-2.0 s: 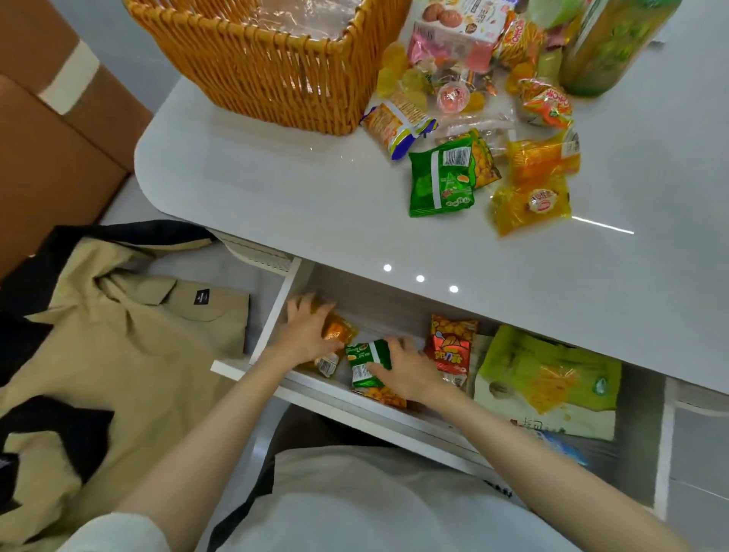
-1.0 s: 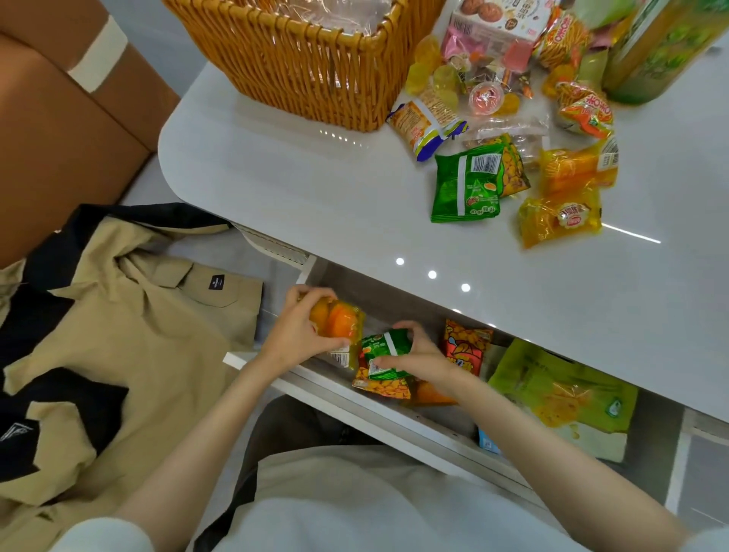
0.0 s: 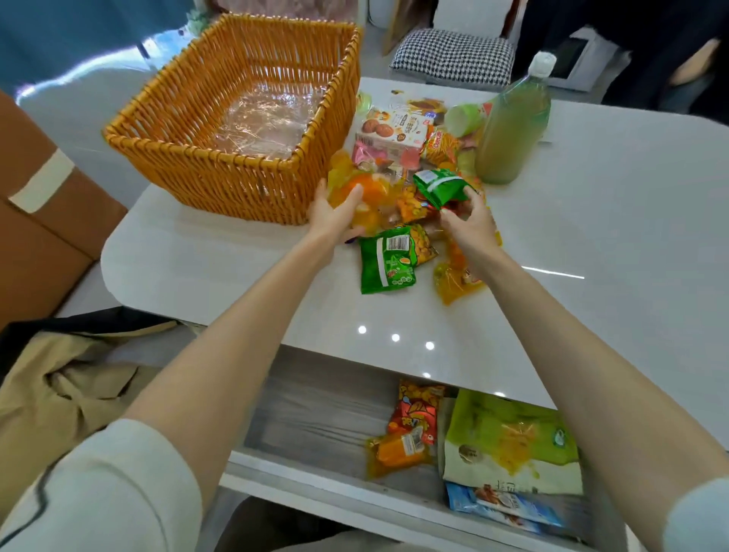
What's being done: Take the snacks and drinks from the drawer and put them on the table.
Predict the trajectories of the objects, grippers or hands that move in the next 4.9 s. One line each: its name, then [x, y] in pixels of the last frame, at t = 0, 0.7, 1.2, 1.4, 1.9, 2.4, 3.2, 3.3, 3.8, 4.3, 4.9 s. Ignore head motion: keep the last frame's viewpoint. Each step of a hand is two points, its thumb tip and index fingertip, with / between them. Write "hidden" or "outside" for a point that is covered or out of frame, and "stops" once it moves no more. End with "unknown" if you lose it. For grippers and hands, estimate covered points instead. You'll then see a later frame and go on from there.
orange jelly packet with barcode: [398, 450] [398, 450] [412, 439] [401, 437] [378, 431] [372, 431] [357, 405] [359, 403] [344, 352] [434, 214] [434, 223]
large green dried-fruit pouches: [511, 444] [511, 444] [501, 436] [505, 442] [496, 439] [489, 432] [460, 440] [455, 430] [455, 408] [566, 241] [551, 222]
left hand: [363, 187]/[324, 177] [361, 374]/[372, 358] [415, 455]/[424, 409] [409, 452]/[410, 412] [393, 440]/[398, 393] [386, 437]/[389, 389] [372, 418]/[368, 366] [373, 414]/[370, 366] [361, 345]/[368, 311] [429, 199]/[402, 183] [411, 280]/[423, 257]
right hand: [442, 209]/[462, 186] [425, 413]/[417, 408] [489, 455]/[501, 399] [485, 465]/[498, 389] [478, 476]/[447, 438] [460, 466]/[446, 435] [451, 471]/[434, 433] [458, 443]/[437, 413] [492, 417]/[471, 398] [567, 267]/[564, 217] [487, 292]/[484, 289]

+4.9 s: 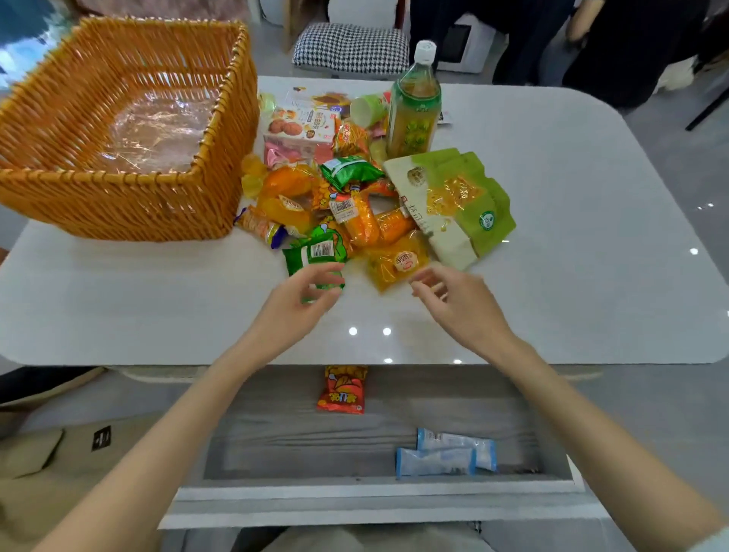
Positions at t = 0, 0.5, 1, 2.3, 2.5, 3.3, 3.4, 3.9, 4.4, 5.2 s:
small red snack packet: [343, 389] [351, 389] [358, 419] [365, 274] [365, 263] [358, 276] stops
blue and white sachets: [445, 455] [432, 464] [414, 453] [415, 259] [414, 249] [425, 268] stops
white drawer with wood-grain bottom: [382, 438] [382, 438] [382, 438] [382, 438] [382, 438] [389, 450] [388, 456] [375, 400] [369, 384] [387, 388]
left hand: [339, 286]/[346, 262] [373, 405]/[344, 385] [352, 421]/[342, 385] [375, 296]/[372, 258] [374, 283]/[372, 245] [323, 548]/[335, 422] [315, 550]/[328, 419] [321, 396]/[329, 334] [337, 379]/[334, 324] [334, 396]/[320, 355]
right hand: [411, 283]/[409, 281] [445, 466]/[440, 429] [427, 446]/[421, 440] [417, 290]/[415, 256] [415, 278]/[410, 245] [409, 541]/[374, 441] [410, 540]/[373, 434] [408, 390]/[392, 351] [394, 376]/[389, 348] [404, 396]/[382, 359]

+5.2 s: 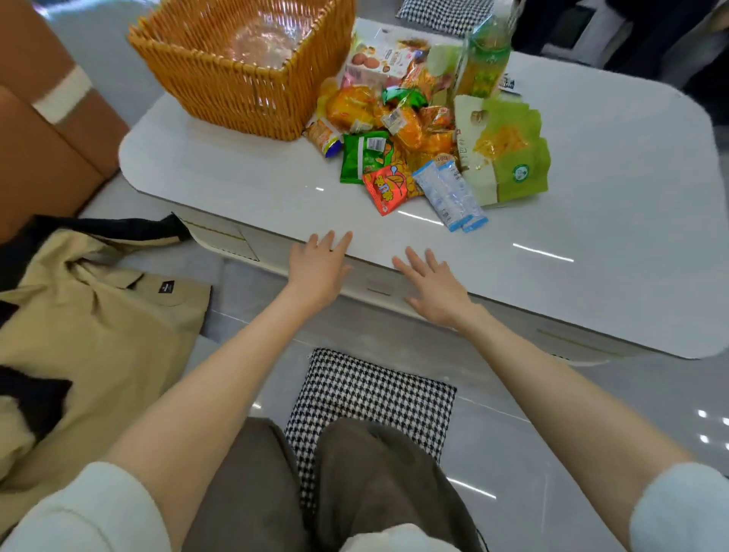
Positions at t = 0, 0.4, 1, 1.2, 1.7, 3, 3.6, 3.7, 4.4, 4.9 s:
left hand: [347, 264]/[346, 228] [436, 230]/[410, 170] unknown
right hand: [407, 291]/[398, 256] [585, 301]/[539, 241] unknown

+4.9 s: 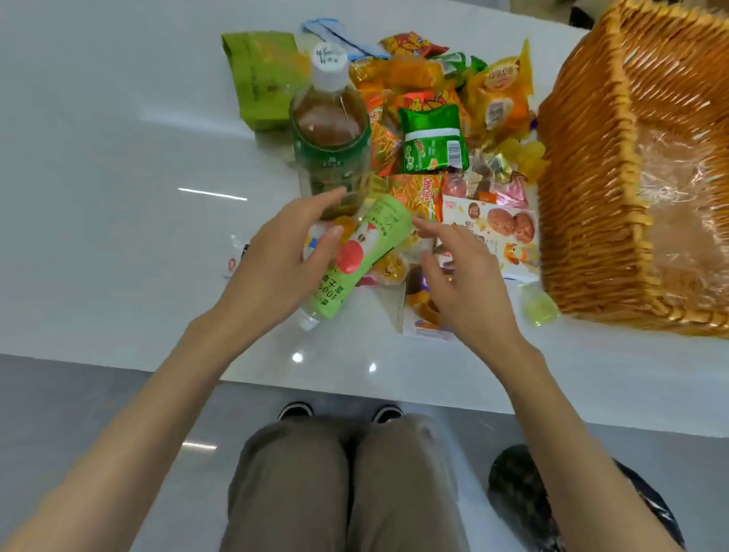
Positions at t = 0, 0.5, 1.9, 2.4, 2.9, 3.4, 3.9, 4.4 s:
large green tea bottle: [331, 137] [331, 137] [331, 137] [345, 159] [292, 159] [141, 141] [134, 154] [134, 154]
slim light-green juice bottle: [357, 258] [357, 258] [357, 258] [357, 258] [357, 258] [357, 258] [347, 258] [347, 232]
left hand: [338, 228]/[345, 189] [333, 240]/[342, 209] [411, 272]/[403, 236] [394, 203]/[295, 126] [325, 180]/[254, 103] [177, 156]/[50, 87] [346, 317]/[327, 246] [325, 267]/[313, 209]
right hand: [425, 254]/[414, 220] [415, 254]/[406, 230] [610, 373]/[623, 346] [451, 261]/[452, 226] [385, 219]/[380, 190] [314, 226]/[310, 195] [364, 262]/[384, 212] [401, 253]/[398, 206]

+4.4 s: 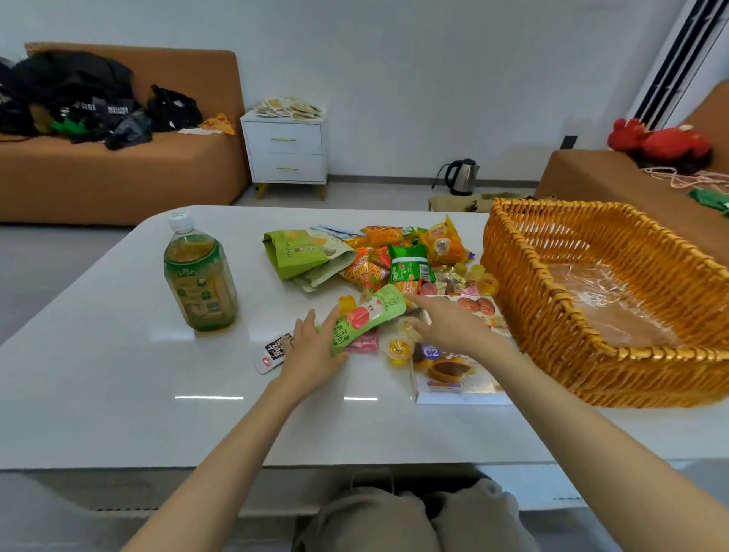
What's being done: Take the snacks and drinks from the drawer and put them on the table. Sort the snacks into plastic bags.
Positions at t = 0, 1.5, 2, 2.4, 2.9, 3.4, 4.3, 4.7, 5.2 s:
slim light-green juice bottle: [364, 319] [372, 344] stops
clear plastic bag: [604, 303] [607, 299] [680, 252] [656, 218] [489, 319] [385, 302] [374, 333] [364, 360] [348, 376]
left hand: [350, 348]/[336, 301] [565, 270]/[554, 241] [589, 258]/[556, 214] [576, 159]/[543, 159] [401, 315]/[413, 337] [304, 323]/[316, 341] [277, 328]/[293, 324] [297, 347]/[312, 343] [273, 366]/[287, 363]
right hand: [413, 318]/[402, 285] [633, 253]/[614, 267] outside outside [664, 262]/[632, 257] [487, 352]/[473, 357] [468, 351]/[482, 338] [424, 377]/[422, 376] [400, 403]/[402, 389]

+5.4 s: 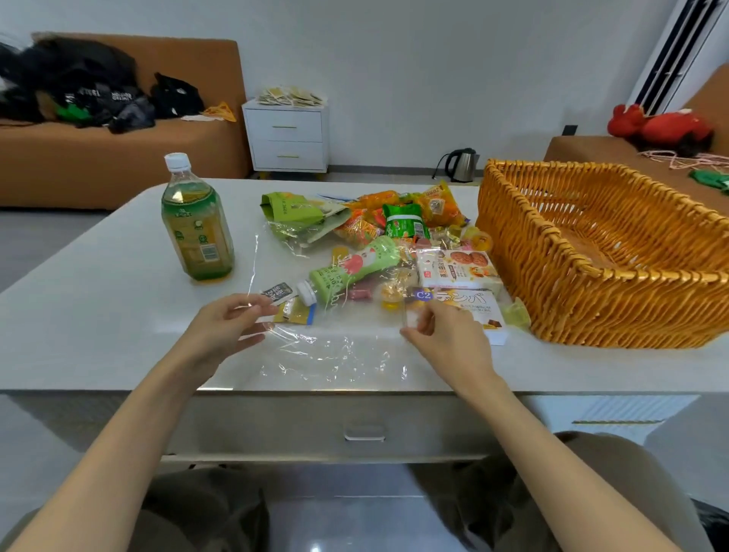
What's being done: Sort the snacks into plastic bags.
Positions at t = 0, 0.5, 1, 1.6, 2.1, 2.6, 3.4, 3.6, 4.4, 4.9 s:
clear plastic bag: [333, 310] [334, 301] [351, 301] [361, 333] [380, 338] [362, 331] [274, 318] [269, 317] [283, 321] [287, 317]
small yellow jelly cup: [391, 296] [391, 296] [391, 296] hidden hidden hidden [390, 300] [389, 283] [282, 335] [257, 344]
left hand: [259, 306]/[272, 304] [255, 278]/[268, 279] [283, 279]/[296, 267] [312, 273]/[342, 268] [327, 265]/[358, 258] [292, 262]/[308, 264] [171, 277]/[202, 278] [173, 275]/[203, 278] [243, 286]/[257, 288] [195, 279]/[223, 288]
right hand: [403, 329]/[421, 331] [412, 292]/[399, 293] [417, 288]/[467, 279] [367, 356]/[355, 297] [355, 376]/[366, 338] [342, 361]/[346, 292] [383, 300]/[379, 283] [368, 280]/[376, 278] [331, 289]/[321, 274] [397, 290]/[402, 273]

